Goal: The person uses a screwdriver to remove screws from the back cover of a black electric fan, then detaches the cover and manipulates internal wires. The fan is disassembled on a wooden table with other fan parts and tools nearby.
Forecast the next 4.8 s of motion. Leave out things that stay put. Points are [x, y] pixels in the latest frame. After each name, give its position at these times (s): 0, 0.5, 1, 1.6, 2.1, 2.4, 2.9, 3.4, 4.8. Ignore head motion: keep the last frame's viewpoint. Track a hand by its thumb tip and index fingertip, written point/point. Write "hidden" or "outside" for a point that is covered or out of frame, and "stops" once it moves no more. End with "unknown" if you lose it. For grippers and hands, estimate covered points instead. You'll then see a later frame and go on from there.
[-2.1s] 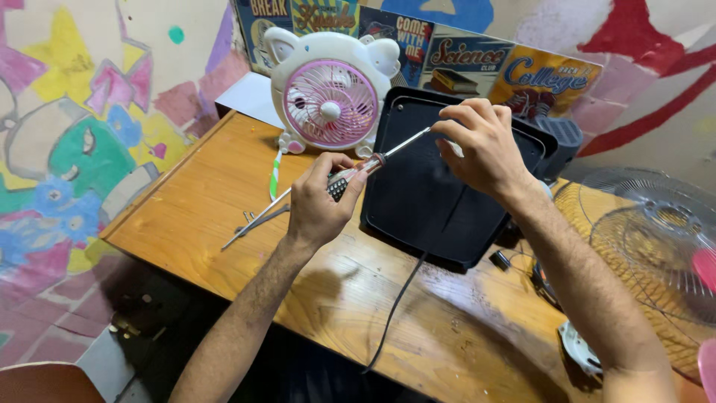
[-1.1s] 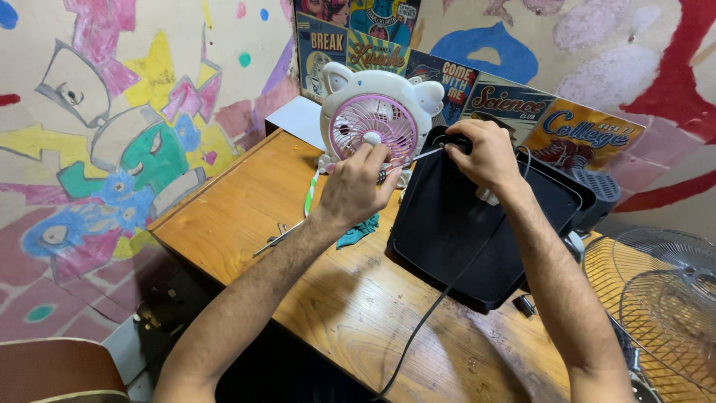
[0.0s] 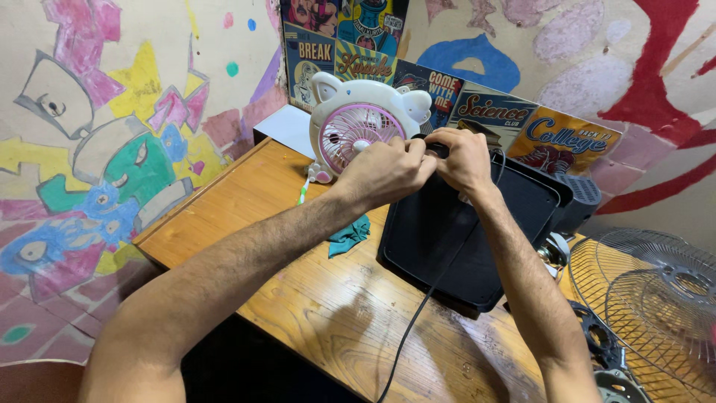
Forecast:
stars-and-stripes handled screwdriver: [411, 157] [421, 155] [431, 154] hidden hidden hidden hidden hidden [420, 152]
left hand: [418, 164]/[412, 158] [406, 162]/[405, 147] [404, 158]/[401, 145] [408, 150]/[400, 146] [412, 154]/[407, 151] [409, 148]/[393, 149] [411, 148]/[403, 147] [411, 156]/[409, 147] [409, 150]/[396, 149]

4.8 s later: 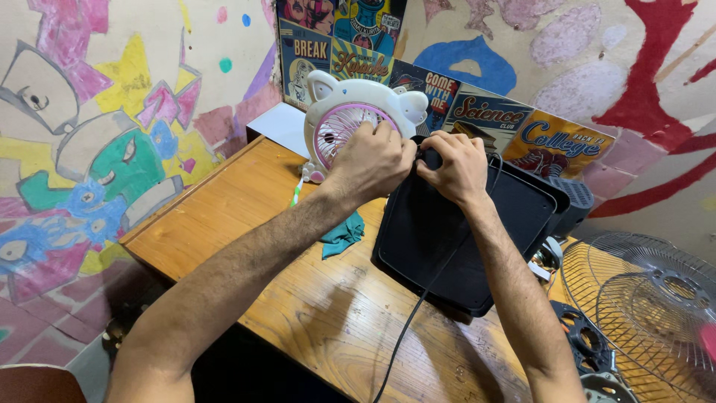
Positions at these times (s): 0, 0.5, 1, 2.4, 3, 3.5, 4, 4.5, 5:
stars-and-stripes handled screwdriver: [418, 154] [414, 154] [414, 149] [406, 155] [399, 154] [404, 154] [409, 154] [407, 156] [402, 154]
left hand: [407, 152]/[394, 150] [394, 151]/[386, 151] [392, 150]/[389, 145] [405, 155]/[375, 146] [371, 151]/[364, 148] [400, 159]/[394, 151] [393, 164]/[380, 150] [390, 154]/[375, 157] [402, 150]/[393, 146]

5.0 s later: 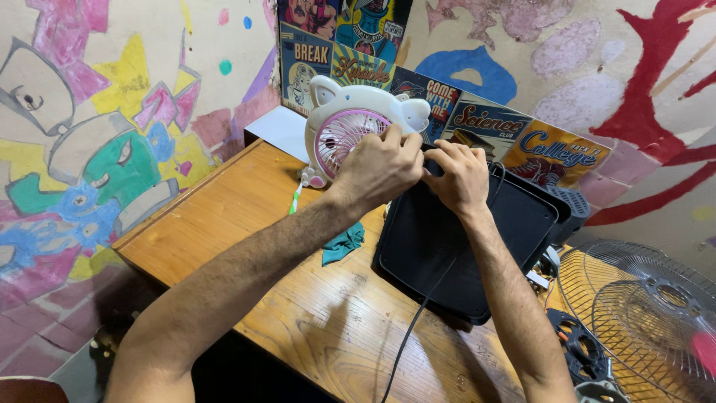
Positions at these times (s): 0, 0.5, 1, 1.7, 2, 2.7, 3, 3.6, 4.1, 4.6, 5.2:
stars-and-stripes handled screwdriver: [407, 162] [403, 160] [398, 159] [383, 193] [414, 222] [577, 340] [600, 365] [597, 351] [599, 312] [585, 238] [551, 199]
left hand: [408, 157]/[399, 153] [407, 160]/[401, 157] [380, 163]/[373, 156] [381, 210]/[358, 201] [411, 240]/[393, 227] [567, 354]/[550, 336] [591, 378]/[574, 358] [589, 364]/[568, 345] [590, 331]/[579, 309] [569, 262]/[561, 240] [545, 219]/[551, 192]
right hand: [421, 170]/[429, 155] [421, 171]/[427, 155] [421, 167]/[427, 158] [457, 173]/[459, 162] [489, 218]/[493, 206] outside outside outside [636, 323]/[623, 297] [633, 231]/[618, 224] [619, 222]/[626, 210]

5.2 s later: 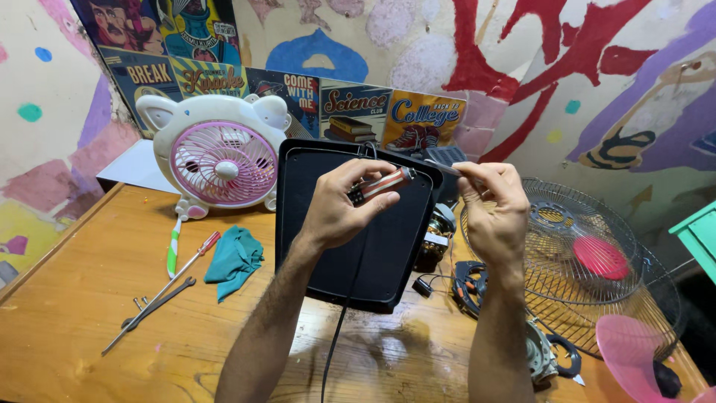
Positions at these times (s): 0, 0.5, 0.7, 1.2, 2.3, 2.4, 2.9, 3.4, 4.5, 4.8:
stars-and-stripes handled screwdriver: [397, 177] [386, 184] [381, 190] [360, 199] [376, 198] [396, 183] [452, 139] [422, 127] [388, 124] [367, 126]
left hand: [395, 198]/[393, 171] [381, 203]/[378, 179] [375, 208]/[373, 184] [355, 212]/[355, 193] [366, 220]/[350, 167] [359, 211]/[347, 160] [368, 214]/[371, 182] [338, 171]/[340, 150] stops
right hand: [458, 180]/[459, 168] [434, 185]/[432, 172] [425, 189]/[422, 176] [399, 203]/[392, 192] [395, 212]/[380, 179] [392, 194]/[399, 163] [446, 142]/[437, 132] [400, 127]/[410, 116] [357, 136]/[379, 119] [339, 143]/[360, 126]

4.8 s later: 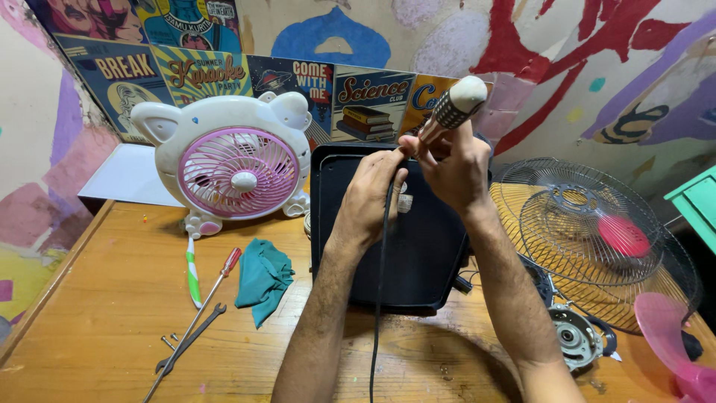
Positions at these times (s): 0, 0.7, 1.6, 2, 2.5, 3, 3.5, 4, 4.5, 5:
stars-and-stripes handled screwdriver: [442, 119] [438, 89] [461, 97] [520, 101] [546, 128] [544, 141] [560, 132] [487, 168] [547, 165] [672, 157]
black fan base cover plate: [393, 232] [393, 232] [396, 233] [395, 234] [394, 234] [395, 226] [386, 233] [402, 254] [470, 253] [638, 210]
left hand: [403, 171]/[405, 148] [411, 174]/[415, 150] [414, 184]/[420, 160] [406, 183]/[413, 154] [408, 178]/[402, 168] [417, 163]/[413, 156] [407, 161]/[400, 155] [388, 186]/[380, 184] [416, 208]/[411, 199] [539, 230]/[529, 212]
right hand: [405, 139]/[433, 120] [415, 107]/[426, 97] [440, 108]/[450, 101] [492, 108]/[504, 102] [523, 130]/[525, 121] [526, 139]/[526, 132] [526, 149]/[533, 137] [464, 196]/[476, 207] [525, 194]/[538, 202] outside

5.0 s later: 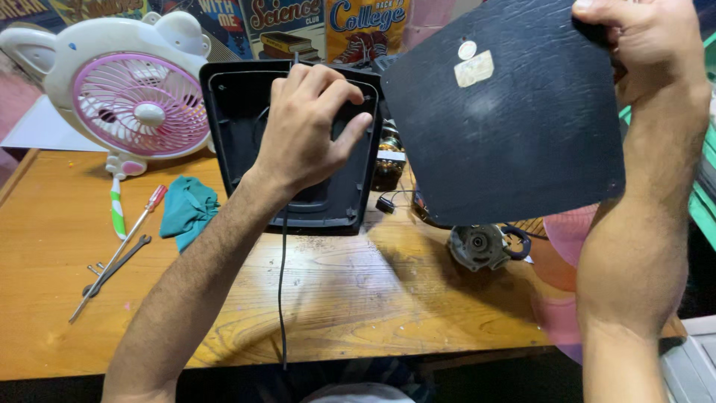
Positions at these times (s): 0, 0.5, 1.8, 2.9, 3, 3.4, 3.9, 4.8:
stars-and-stripes handled screwdriver: [513, 47] [630, 33] [551, 85] [535, 66] [513, 68] [430, 108] [368, 159] [336, 175]
black fan base cover plate: [509, 112] [519, 115] [458, 130] [464, 126] [468, 128] [478, 130] stops
left hand: [368, 122]/[355, 104] [459, 152]/[459, 128] [537, 153]/[511, 119] [492, 172]/[486, 135] [475, 174]/[467, 139] [404, 201]/[395, 179] [325, 209]/[323, 200] [272, 170]/[274, 151]
right hand: [584, 11]/[609, 22] [593, 46]/[601, 60] [530, 92]/[539, 104] [531, 74]/[510, 88] [516, 78]/[491, 91] [431, 114]/[411, 119] [360, 169]/[349, 158] [364, 194]/[358, 171]

